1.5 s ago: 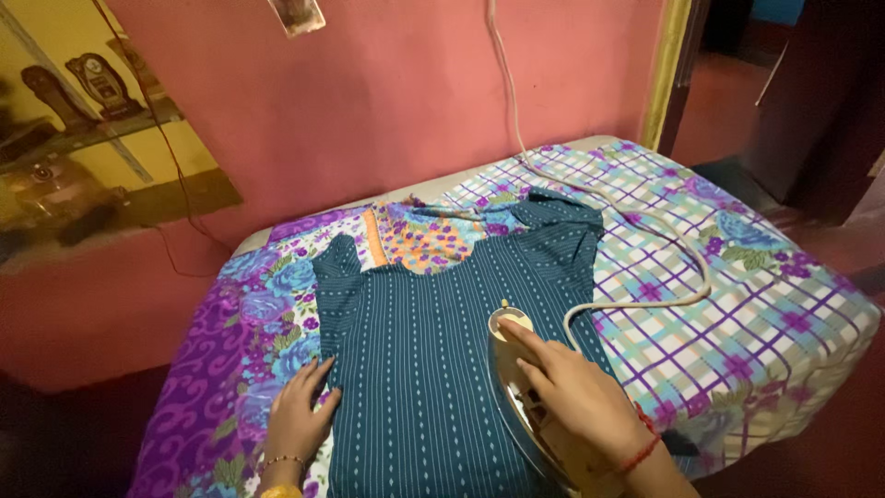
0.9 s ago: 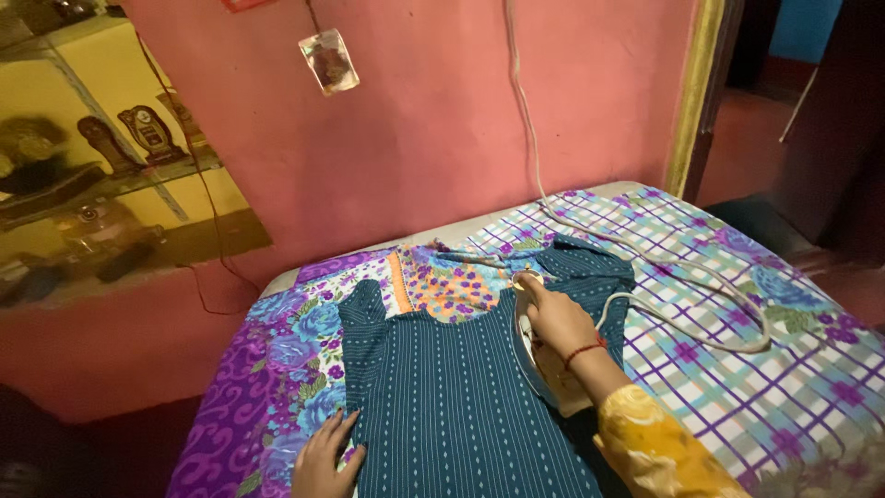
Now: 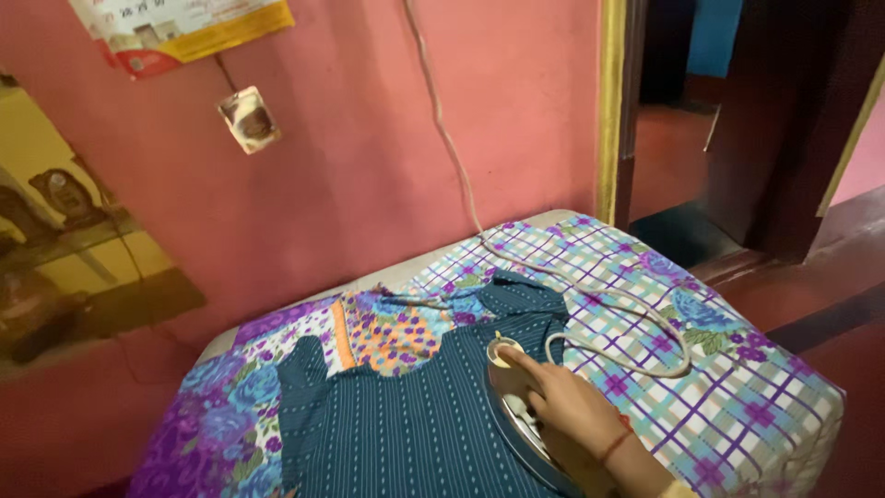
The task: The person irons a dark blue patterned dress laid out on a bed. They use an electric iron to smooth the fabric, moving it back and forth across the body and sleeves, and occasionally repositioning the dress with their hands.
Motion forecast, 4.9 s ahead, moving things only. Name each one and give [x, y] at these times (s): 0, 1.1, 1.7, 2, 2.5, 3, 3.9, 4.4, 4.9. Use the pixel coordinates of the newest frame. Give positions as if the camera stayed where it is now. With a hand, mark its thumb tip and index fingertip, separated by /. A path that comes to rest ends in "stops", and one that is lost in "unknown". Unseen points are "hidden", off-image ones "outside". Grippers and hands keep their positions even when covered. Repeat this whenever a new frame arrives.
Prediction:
cream electric iron: [532, 415] [657, 420] [643, 398] [646, 397] [682, 431] stops
dark blue patterned dress: [422, 429] [462, 399] [457, 391] [434, 395] [403, 439] outside outside [398, 475] [418, 473]
left hand: [321, 491]/[318, 451] [453, 374]/[423, 354] [449, 353]/[433, 357] [427, 354]/[419, 341] [377, 424]/[379, 391] [168, 459]/[163, 414] [111, 402]/[122, 387] [280, 402]/[311, 363] [342, 414]/[364, 384]
right hand: [535, 398]/[502, 349] [671, 405]/[658, 346] [661, 402]/[654, 345] [653, 393]/[653, 344] [519, 413]/[515, 353] [502, 439]/[494, 417] [603, 473]/[606, 451] [629, 495]/[631, 475] [618, 482]/[636, 458]

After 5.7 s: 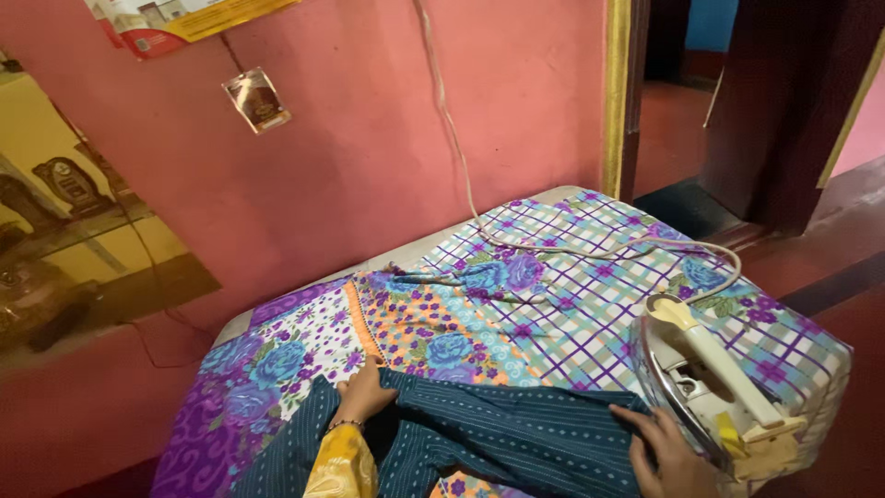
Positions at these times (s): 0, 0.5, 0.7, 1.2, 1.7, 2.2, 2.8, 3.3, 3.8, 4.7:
cream electric iron: [702, 383] [702, 383] [702, 383] [702, 383] [702, 383] [703, 387] [709, 363] [738, 373] [712, 395] [687, 403]
dark blue patterned dress: [436, 429] [430, 416] [448, 415] [408, 410] [439, 411] [428, 413] [371, 420] [369, 428] [364, 431] [367, 422]
left hand: [393, 393]/[378, 363] [376, 358]/[377, 346] [409, 381]/[404, 360] [477, 418]/[469, 388] [448, 440]/[417, 395] [438, 434]/[415, 391] [439, 433]/[426, 391] [441, 432]/[430, 390] [440, 434]/[428, 393] [428, 424]/[416, 387]
right hand: [631, 442]/[618, 406] [620, 450]/[610, 391] [616, 451]/[604, 394] [490, 430]/[479, 395] [566, 442]/[578, 395] [686, 348]/[719, 337] [671, 330]/[702, 339] [760, 365]/[766, 358] [724, 395]/[722, 369] [657, 385]/[665, 369]

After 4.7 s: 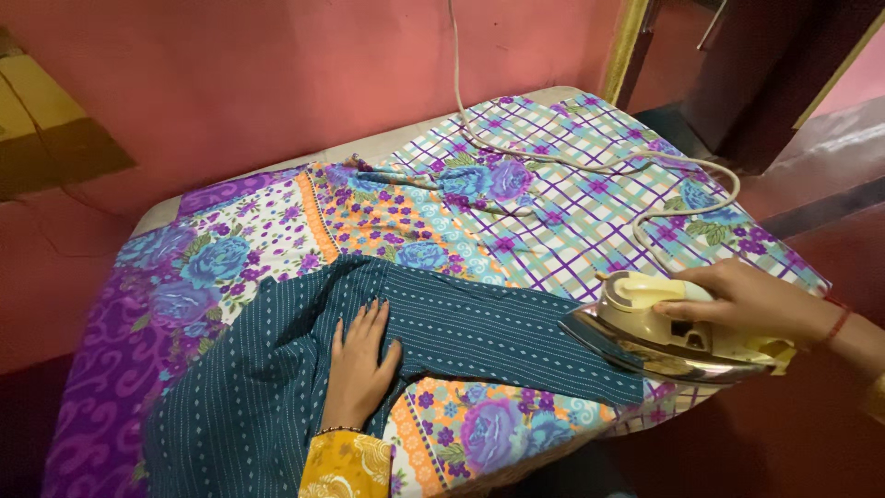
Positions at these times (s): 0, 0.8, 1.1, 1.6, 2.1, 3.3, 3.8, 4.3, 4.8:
cream electric iron: [668, 329] [499, 299] [460, 289] [460, 294] [561, 342] [441, 322] [491, 344] [629, 371] [565, 348]
dark blue patterned dress: [325, 339] [312, 342] [314, 351] [297, 372] [296, 370] [293, 368] [295, 378] [297, 368] [306, 361]
left hand: [396, 343]/[384, 303] [362, 327]/[355, 296] [343, 328]/[338, 290] [347, 330]/[359, 302] [346, 331]/[362, 309] [340, 327]/[336, 295] [356, 329]/[359, 308] [358, 333]/[358, 312] [376, 334]/[365, 304]
right hand: [657, 312]/[661, 296] [475, 281]/[489, 270] [428, 271]/[459, 264] [423, 273]/[450, 270] [544, 321]/[562, 315] [405, 306]/[440, 298] [458, 321]/[488, 317] [609, 347]/[629, 346] [543, 323]/[560, 316]

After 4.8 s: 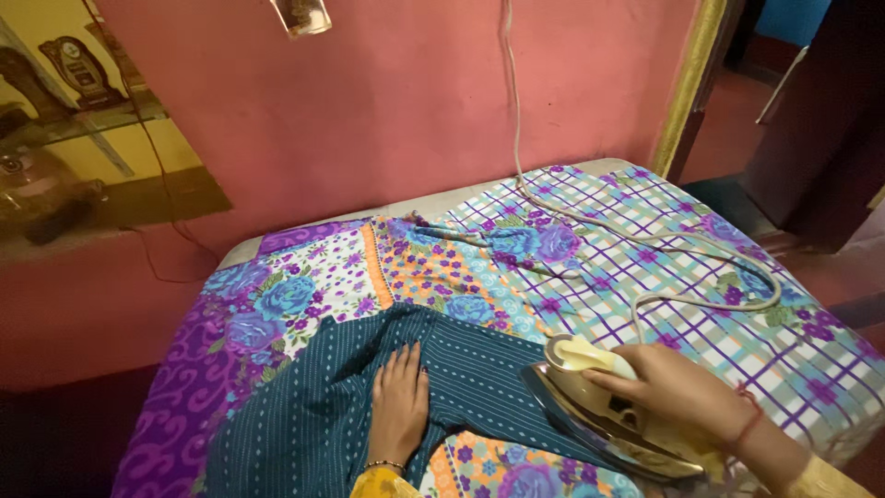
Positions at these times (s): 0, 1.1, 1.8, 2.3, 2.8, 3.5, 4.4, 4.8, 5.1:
cream electric iron: [608, 408] [549, 367] [671, 412] [527, 357] [501, 350] [677, 399] [545, 348] [529, 342] [587, 394]
dark blue patterned dress: [357, 394] [341, 401] [358, 384] [351, 385] [341, 404] [360, 406] [341, 433] [348, 423] [341, 424]
left hand: [422, 375]/[414, 345] [423, 381]/[415, 351] [431, 378]/[420, 349] [407, 369]/[405, 339] [404, 372]/[408, 350] [426, 376]/[417, 350] [427, 369]/[419, 353] [420, 366]/[418, 351] [419, 363]/[416, 350]
right hand: [586, 380]/[603, 374] [530, 338]/[550, 335] [658, 392]/[663, 364] [496, 339]/[517, 325] [473, 330]/[491, 313] [703, 370]/[703, 381] [533, 319]/[546, 315] [510, 303]/[540, 311] [570, 344]/[595, 345]

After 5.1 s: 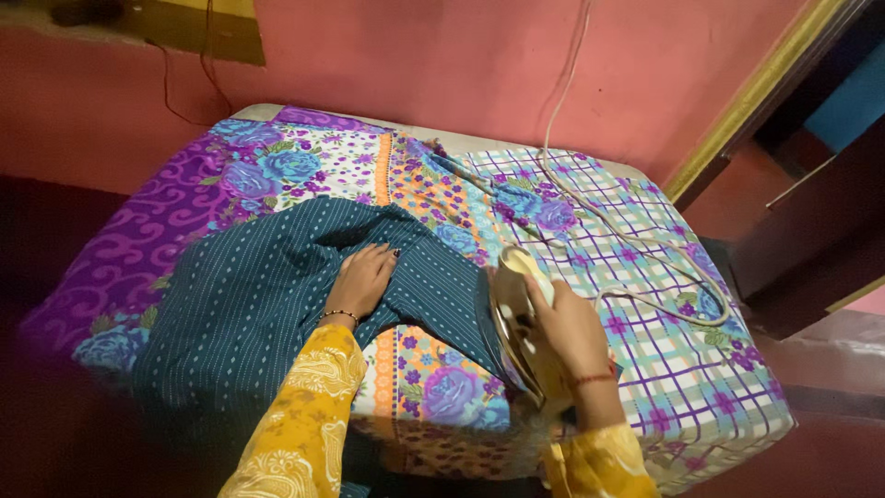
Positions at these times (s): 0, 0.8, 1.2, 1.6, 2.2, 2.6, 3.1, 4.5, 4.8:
cream electric iron: [526, 329] [532, 357] [479, 315] [452, 273] [546, 333] [598, 364] [570, 346] [524, 356] [526, 359]
left hand: [392, 260]/[392, 251] [370, 243]/[387, 237] [356, 240]/[376, 229] [394, 260]/[394, 245] [392, 265]/[392, 257] [392, 264]/[392, 253] [399, 263]/[392, 242] [386, 262]/[388, 251] [388, 262]/[390, 249]
right hand: [530, 281]/[549, 296] [523, 336]/[531, 315] [465, 292]/[485, 291] [441, 240]/[475, 248] [539, 291]/[562, 306] [596, 334]/[618, 349] [562, 309]/[575, 312] [523, 332]/[547, 337] [518, 332]/[542, 343]

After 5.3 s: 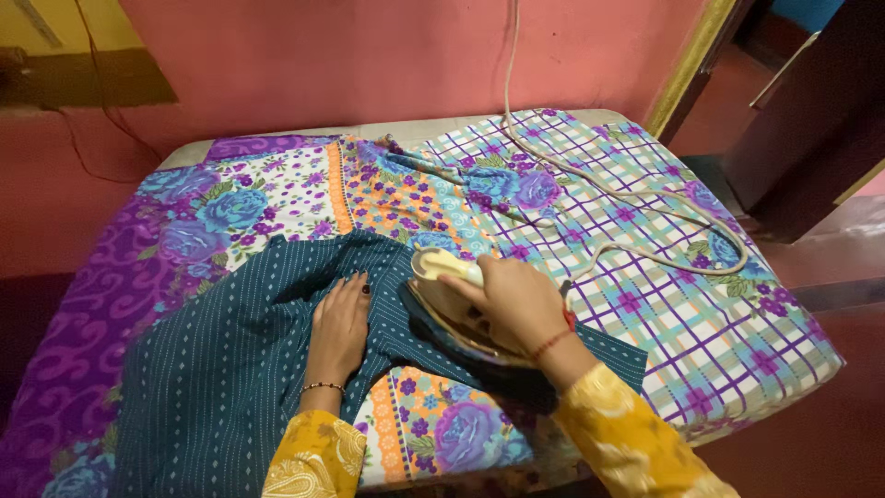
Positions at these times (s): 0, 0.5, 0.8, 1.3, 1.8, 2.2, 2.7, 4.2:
cream electric iron: [467, 311] [482, 290] [559, 308] [657, 302] [700, 316] stops
dark blue patterned dress: [290, 325] [283, 335] [275, 336] [282, 342] [329, 338] [376, 333] [418, 357] [399, 361]
left hand: [362, 297]/[362, 276] [360, 299]/[361, 283] [358, 298]/[359, 283] [365, 312]/[357, 289] [194, 352]/[139, 352] [339, 404]/[330, 370] [407, 415]/[380, 381] [353, 481]/[349, 427]
right hand: [448, 283]/[489, 283] [460, 257]/[504, 267] [540, 276]/[578, 284] [653, 275]/[677, 263] [513, 400]/[530, 355] [507, 404]/[505, 375] [519, 406]/[512, 374] [396, 453]/[367, 443]

